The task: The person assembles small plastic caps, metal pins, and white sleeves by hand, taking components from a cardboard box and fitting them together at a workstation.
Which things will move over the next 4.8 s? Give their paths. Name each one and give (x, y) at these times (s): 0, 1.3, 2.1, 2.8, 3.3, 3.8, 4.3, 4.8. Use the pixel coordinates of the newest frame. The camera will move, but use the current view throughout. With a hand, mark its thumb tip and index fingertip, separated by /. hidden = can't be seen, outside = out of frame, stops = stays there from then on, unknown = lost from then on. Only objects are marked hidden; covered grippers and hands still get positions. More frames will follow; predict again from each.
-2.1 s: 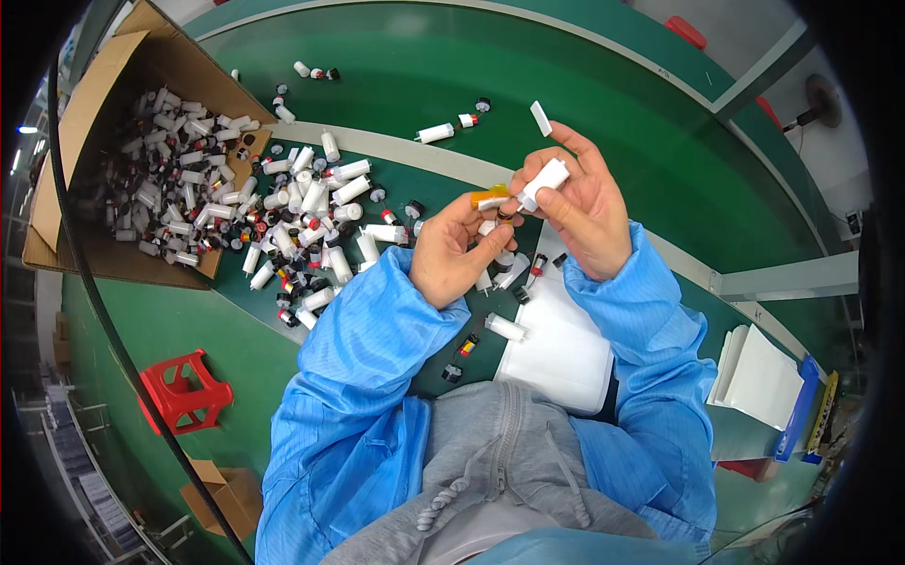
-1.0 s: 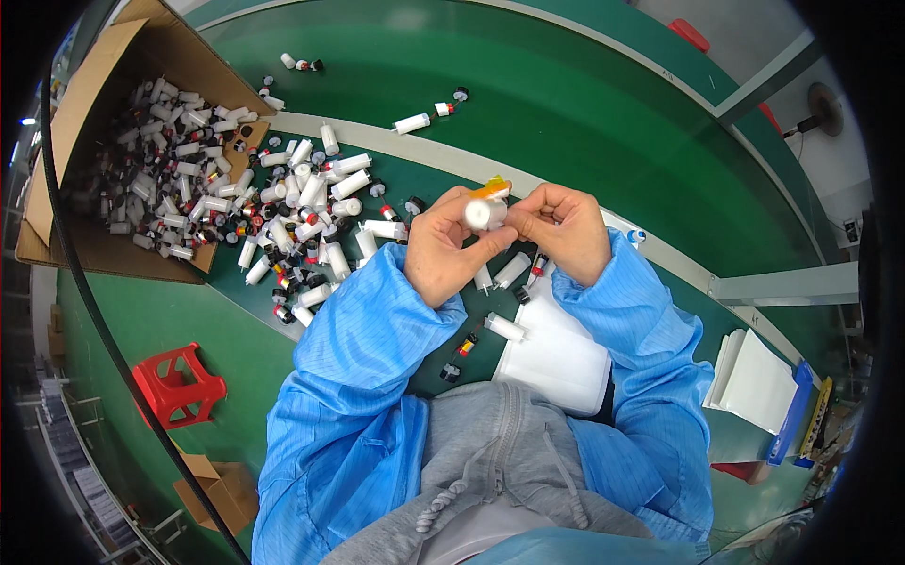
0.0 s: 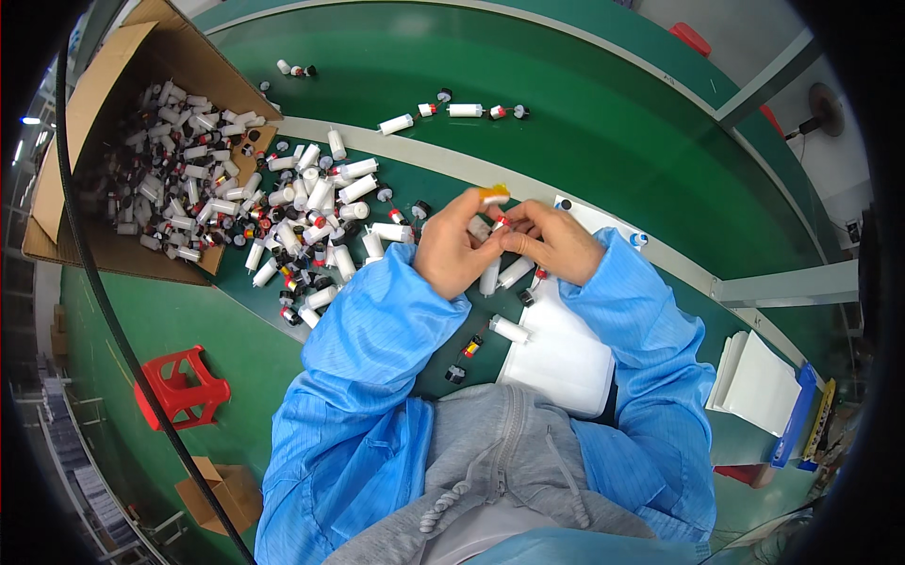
white sleeve with wired cap: (489, 270) (537, 199) (546, 207) (546, 202) (571, 225) (548, 221) (505, 198) (528, 227)
small white adhesive strip: hidden hidden hidden hidden (584, 191) (570, 175) (520, 245) hidden
small white adhesive strip: hidden hidden hidden hidden (623, 167) (607, 157) hidden hidden
left hand: (498, 235)/(500, 199) (517, 249)/(539, 222) (525, 260)/(534, 223) (527, 257)/(537, 221) (531, 264)/(547, 248) (525, 273)/(532, 258) (520, 259)/(534, 219) (528, 266)/(541, 250)
right hand: (513, 246)/(512, 218) (582, 281)/(582, 266) (586, 291)/(587, 265) (584, 235)/(568, 214) (550, 247)/(615, 178) (538, 247)/(601, 169) (541, 248)/(536, 249) (532, 262)/(558, 222)

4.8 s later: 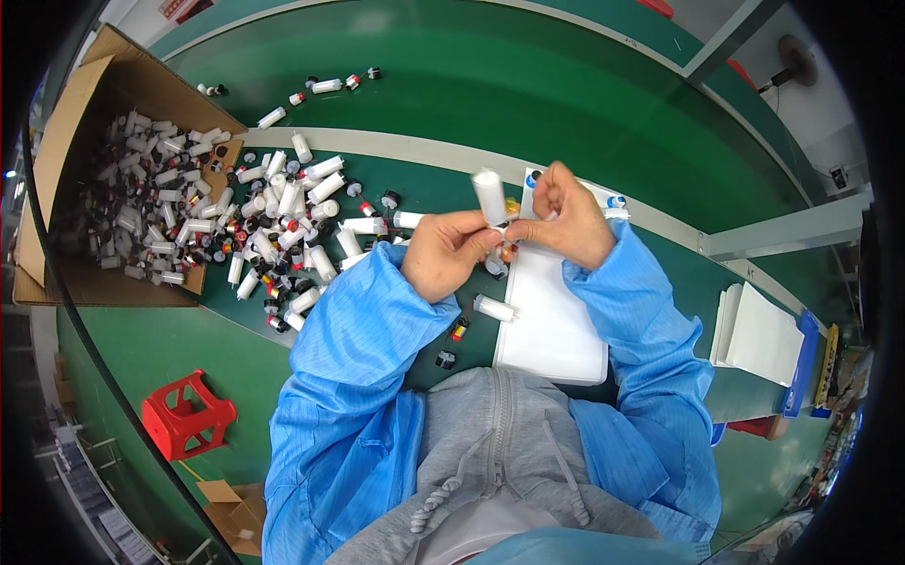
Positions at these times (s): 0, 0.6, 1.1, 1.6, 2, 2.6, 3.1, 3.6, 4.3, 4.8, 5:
white sleeve with wired cap: (491, 198) (321, 58) stops
white sleeve with wired cap: hidden (485, 230) (535, 200) (532, 186) (529, 178) (496, 147) (543, 169) (486, 144) (527, 182) (502, 167) (454, 83)
small white adhesive strip: hidden (496, 105) (496, 158) (510, 158) (508, 144) (492, 211) (523, 122) (500, 210) hidden hidden hidden
left hand: (503, 241)/(515, 223) (483, 251)/(478, 214) (503, 238)/(497, 208) (477, 216)/(462, 203) (482, 222)/(508, 207) (490, 224)/(496, 187) (486, 220)/(502, 202) (483, 216)/(497, 186) (496, 236)/(511, 216) (484, 221)/(466, 185) (478, 207)/(452, 164)
right hand: (509, 236)/(531, 193) (522, 188)/(517, 97) (513, 212)/(530, 125) (513, 205)/(538, 129) (519, 201)/(545, 113) (510, 209)/(519, 159) (528, 188)/(558, 108) (518, 206)/(525, 159) (506, 221)/(523, 129) (495, 186)/(489, 113) (555, 136)/(578, 75)

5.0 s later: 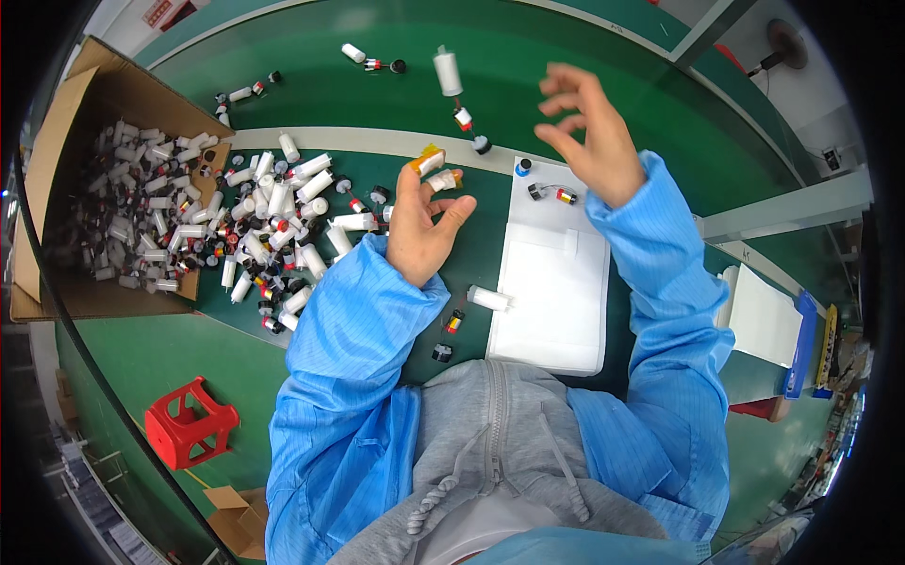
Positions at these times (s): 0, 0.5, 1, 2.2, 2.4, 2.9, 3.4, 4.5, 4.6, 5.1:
white sleeve with wired cap: hidden (524, 228) (545, 229) (471, 147) (475, 145) (467, 144) (472, 143) (497, 154) (487, 136) (463, 105)
white sleeve with wired cap: (488, 298) (488, 298) (488, 298) (488, 298) (488, 298) (471, 345) stops
small white adhesive strip: hidden hidden hidden hidden hidden (483, 299) (485, 200) (475, 208) (476, 201) hidden
small white adhesive strip: hidden hidden hidden hidden hidden hidden (522, 224) hidden hidden (495, 164)
left hand: (470, 198)/(443, 157) (505, 248)/(501, 214) (497, 230)/(487, 218) (473, 204)/(485, 178) (478, 205)/(488, 178) (475, 205)/(483, 179) (484, 207)/(488, 173) (469, 207)/(478, 178) (465, 200)/(469, 165) (403, 304)/(383, 237)
right hand: (545, 125)/(566, 63) (532, 239)/(537, 223) (521, 242)/(528, 227) (526, 262)/(523, 233) (522, 267)/(516, 235) (498, 326)/(498, 304) (508, 198)/(514, 180) (489, 180)/(493, 173) (480, 167)/(487, 160) (502, 170)/(486, 128)

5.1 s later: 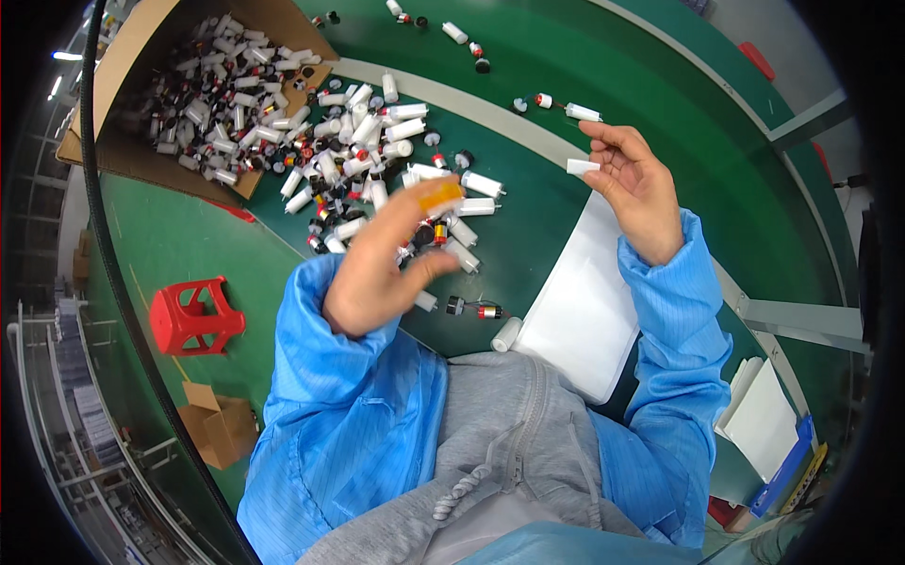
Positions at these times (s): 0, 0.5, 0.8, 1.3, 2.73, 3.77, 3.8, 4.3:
white sleeve with wired cap: hidden hidden hidden hidden (561, 171) (635, 250) (633, 250) (586, 209)
bunch of white sleeves with caps: (464, 212) (464, 212) (442, 220) (475, 187) (519, 196) stops
small white adhesive strip: (581, 167) (528, 154) (482, 127) (528, 109) (565, 124) (636, 198) (636, 198) hidden
left hand: (453, 265)/(458, 195) (492, 363)/(496, 277) (474, 326)/(441, 246) (503, 295)/(529, 240) (475, 212)/(489, 174) (558, 236)/(573, 216) (553, 233)/(570, 217) (562, 276)/(587, 257)
right hand: (586, 174)/(584, 131) (548, 237)/(538, 167) (502, 221)/(489, 132) (537, 193)/(528, 113) (559, 191)/(565, 124) (623, 253)/(642, 200) (620, 256)/(639, 202) (622, 263)/(637, 232)

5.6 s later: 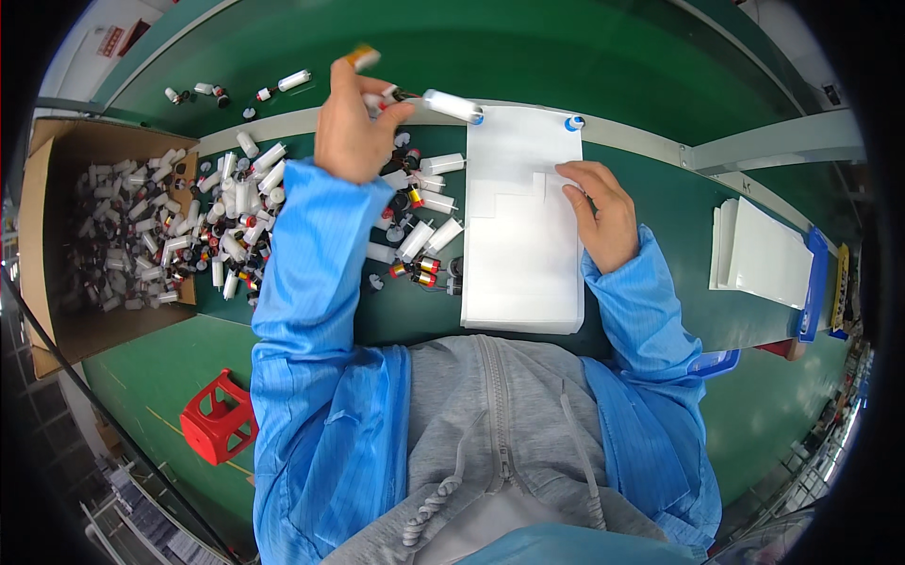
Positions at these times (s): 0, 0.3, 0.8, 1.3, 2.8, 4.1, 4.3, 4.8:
white sleeve with wired cap: (448, 105) (276, 94) stops
white sleeve with wired cap: hidden hidden (398, 184) (359, 182) (346, 169) (424, 147) (471, 160) (528, 153)
small white adhesive strip: hidden hidden hidden hidden (330, 124) (469, 43) (511, 56) (557, 55)
left hand: (405, 108)/(373, 74) (405, 169)/(403, 132) (407, 202)/(388, 167) (369, 206)/(334, 166) (391, 247)/(384, 220) (453, 189)/(430, 161) (458, 180)/(437, 152) (464, 183)/(478, 159)
right hand: (571, 189)/(566, 172) (544, 195)/(541, 169) (553, 197)/(554, 182) (582, 232)/(584, 180) (356, 181)/(329, 122) (474, 110)/(486, 42) (504, 155)/(522, 59) (535, 169)/(561, 62)

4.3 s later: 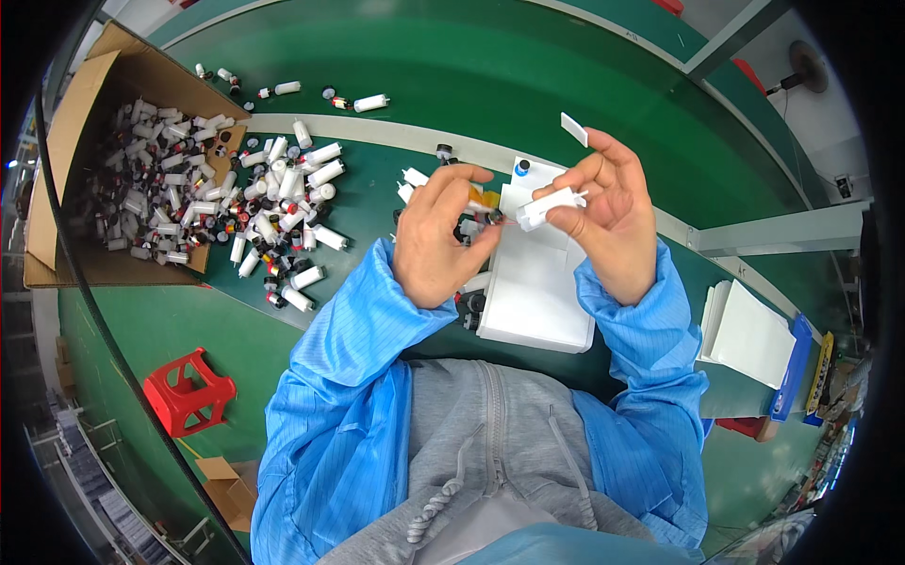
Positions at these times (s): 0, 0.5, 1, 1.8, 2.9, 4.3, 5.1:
white sleeve with wired cap: (546, 209) (584, 212) (521, 176) (559, 291) (343, 77) stops
small white adhesive strip: (574, 129) (608, 135) (533, 228) hidden hidden hidden hidden
left hand: (501, 222)/(491, 194) (504, 227)/(517, 208) (511, 236)/(522, 212) (516, 258)/(528, 239) (510, 278)/(516, 240) (506, 260)/(504, 253) (510, 262)/(522, 246)
right hand: (551, 210)/(580, 132) (568, 227)/(610, 142) (551, 231)/(547, 219) (519, 268)/(524, 247) (544, 269)/(533, 231) (530, 250)/(532, 240) (526, 261)/(531, 252)

